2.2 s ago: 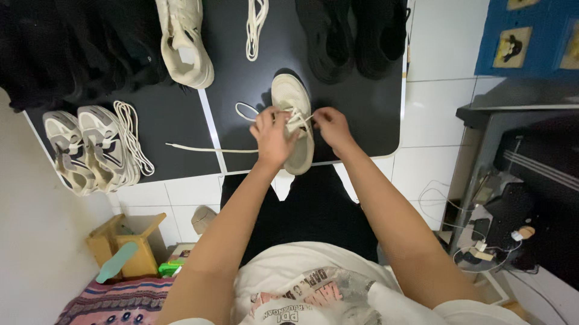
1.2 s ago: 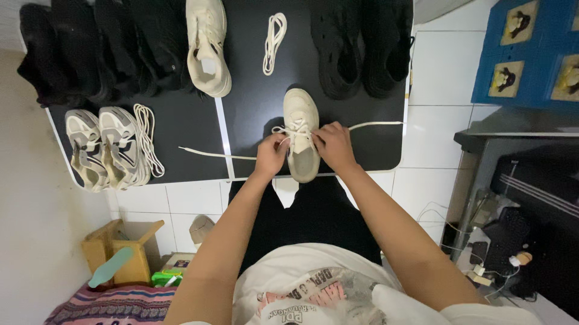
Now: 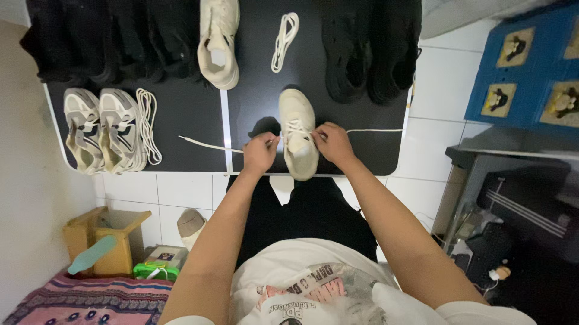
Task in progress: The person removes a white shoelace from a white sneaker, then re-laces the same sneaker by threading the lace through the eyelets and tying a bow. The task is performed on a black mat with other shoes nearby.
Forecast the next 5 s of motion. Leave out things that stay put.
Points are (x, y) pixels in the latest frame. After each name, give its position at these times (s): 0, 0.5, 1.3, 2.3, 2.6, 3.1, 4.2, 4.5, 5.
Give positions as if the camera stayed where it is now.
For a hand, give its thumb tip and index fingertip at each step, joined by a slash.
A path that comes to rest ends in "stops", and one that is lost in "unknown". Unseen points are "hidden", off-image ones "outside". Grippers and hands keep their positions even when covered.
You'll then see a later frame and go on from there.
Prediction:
white shoelace: (297, 132) (299, 131) (299, 129) (308, 126) (308, 127) (305, 128) (301, 123) stops
left hand: (279, 139)/(277, 140) (287, 149)/(277, 152) (299, 150)/(305, 135) (300, 145)/(301, 130) (294, 148)/(300, 137) (288, 154)/(300, 144) (297, 146)/(286, 140) (282, 139)/(286, 137) (281, 138)/(288, 137)
right hand: (312, 134)/(315, 134) (395, 132)/(394, 135) (323, 146)/(327, 128) (318, 136)/(322, 127) (315, 149)/(312, 138) (314, 152)/(313, 143) (309, 129)/(307, 124) (300, 137)/(299, 134) (295, 136)/(297, 137)

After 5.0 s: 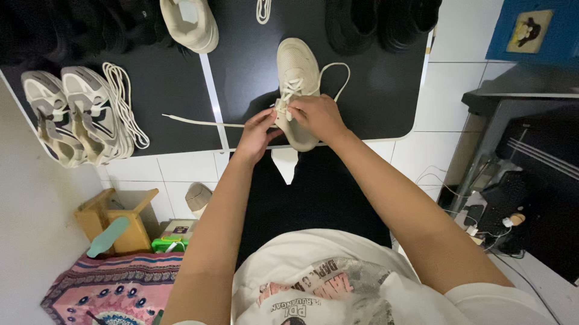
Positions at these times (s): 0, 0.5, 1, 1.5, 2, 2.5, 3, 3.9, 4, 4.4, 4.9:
white sneaker: (298, 94) (299, 94) (299, 97) (297, 106) (293, 104) (299, 102) (295, 104) (316, 97) (317, 98) (315, 97) (316, 90)
white shoelace: (293, 92) (294, 91) (292, 93) (277, 118) (279, 109) (287, 107) (285, 107) (285, 113) (287, 115) (306, 101) (310, 89)
left hand: (274, 112)/(282, 109) (278, 113)/(283, 110) (278, 111)/(281, 111) (100, 138)/(113, 141) (225, 130)/(226, 118) (278, 118)/(279, 124) (273, 115)/(269, 116) outside/(33, 185) outside/(40, 169) (275, 96)/(272, 66) (322, 100)/(322, 98)
right hand: (289, 110)/(292, 110) (288, 109)/(290, 110) (286, 116)/(286, 114) (317, 114)/(324, 83) (307, 109)/(307, 88) (313, 109)/(311, 85) (310, 110)/(308, 85) (327, 103)/(332, 84) (327, 104)/(333, 87) (328, 108)/(332, 98) (334, 97)/(333, 93)

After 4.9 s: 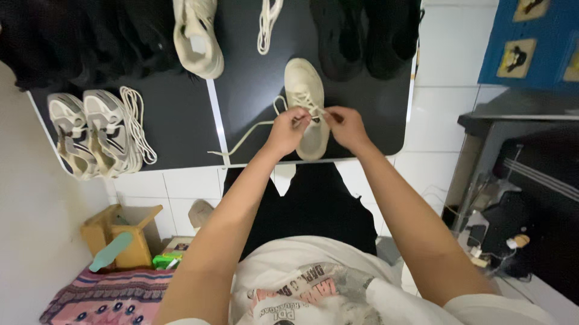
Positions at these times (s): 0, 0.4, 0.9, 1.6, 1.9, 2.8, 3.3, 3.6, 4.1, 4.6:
left hand: (311, 118)/(312, 115) (316, 116)/(313, 114) (315, 113)/(311, 115) (295, 130)/(287, 111) (296, 132)/(284, 120) (274, 125)/(270, 129) (183, 117)/(177, 131) (249, 125)/(246, 124) (290, 127)/(290, 123) (286, 128)/(286, 126)
right hand: (324, 115)/(324, 112) (325, 113)/(322, 112) (322, 115)/(321, 113) (377, 106)/(378, 105) (453, 119)/(462, 113) (352, 120)/(356, 119) (465, 107)/(453, 100) outside/(559, 108) (311, 127)/(317, 114) (326, 123)/(325, 120)

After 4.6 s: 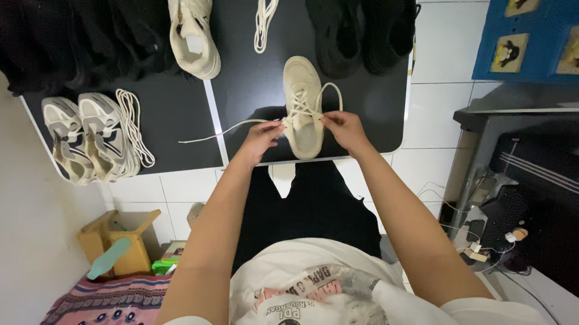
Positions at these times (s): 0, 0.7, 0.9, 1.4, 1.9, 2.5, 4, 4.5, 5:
white shoelace: (301, 107) (300, 106) (300, 104) (299, 103) (297, 104) (297, 105) (291, 116) stops
left hand: (283, 127)/(283, 124) (285, 129)/(286, 127) (284, 129)/(286, 127) (281, 127)/(285, 127) (282, 130)/(284, 126) (283, 131)/(284, 127) (278, 132)/(280, 130) (217, 138)/(217, 137) (195, 155)/(194, 151)
right hand: (323, 120)/(321, 117) (301, 127)/(301, 124) (295, 129)/(295, 129) (294, 130)/(294, 131) (290, 127)/(289, 128) (288, 129)/(288, 127) (302, 133)/(300, 112) (310, 125)/(325, 104) (307, 127)/(315, 108)

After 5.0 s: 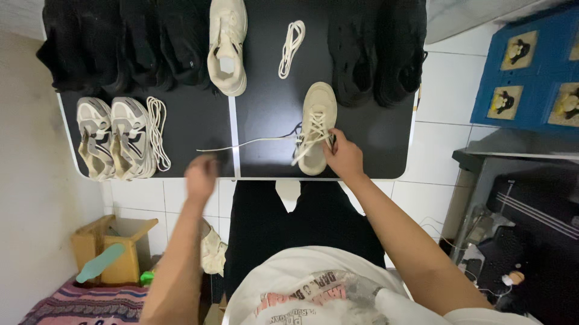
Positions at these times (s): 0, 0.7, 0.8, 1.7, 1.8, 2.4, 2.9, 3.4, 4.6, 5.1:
white sneaker: (317, 128) (313, 130) (313, 130) (316, 129) (316, 130) (313, 133) (316, 132) (322, 127) (309, 138) (308, 135)
white shoelace: (310, 134) (304, 135) (304, 136) (307, 131) (308, 132) (289, 143) (312, 133) (319, 127) (309, 132) (306, 130)
left hand: (213, 162)/(212, 158) (261, 147)/(252, 161) (250, 148)/(236, 162) (292, 134)/(284, 142) (277, 132)/(270, 145) (96, 150)/(116, 151) (308, 147)/(309, 135) (325, 150)/(326, 143) (319, 152)/(322, 149) (316, 153)/(319, 150)
right hand: (322, 145)/(331, 129) (322, 143)/(328, 128) (322, 144)/(329, 130) (326, 145)/(331, 140) (327, 144)/(332, 139) (325, 140)/(329, 136) (329, 141)/(330, 138) (333, 144)/(329, 137) (326, 147)/(321, 145) (324, 148)/(319, 145)

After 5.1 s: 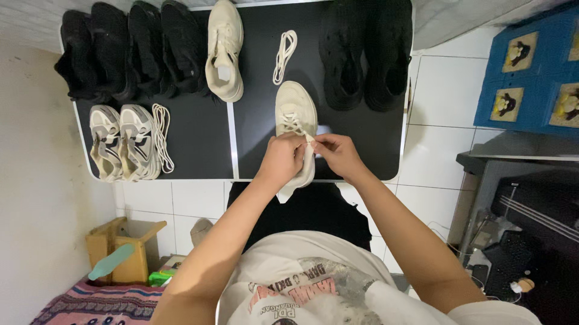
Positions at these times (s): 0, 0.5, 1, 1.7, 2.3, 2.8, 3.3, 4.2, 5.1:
white sneaker: (296, 132) (300, 125) (303, 131) (305, 132) (305, 129) (305, 128) (306, 125) (317, 127) (307, 130)
white shoelace: (292, 125) (294, 119) (296, 127) (296, 129) (299, 127) (299, 126) (302, 123) (312, 125) (308, 138)
left hand: (302, 148)/(305, 145) (304, 143)/(306, 140) (308, 146)/(309, 144) (316, 143)/(316, 144) (316, 143)/(319, 142) (319, 142)/(318, 142) (318, 138)/(319, 136) (319, 148)/(320, 127) (299, 151)/(287, 153)
right hand: (313, 144)/(309, 142) (311, 143)/(309, 140) (317, 146)/(313, 140) (325, 142)/(324, 138) (326, 138)/(325, 136) (325, 140)/(323, 138) (324, 144)/(323, 135) (332, 136)/(332, 136) (414, 139)/(416, 128)

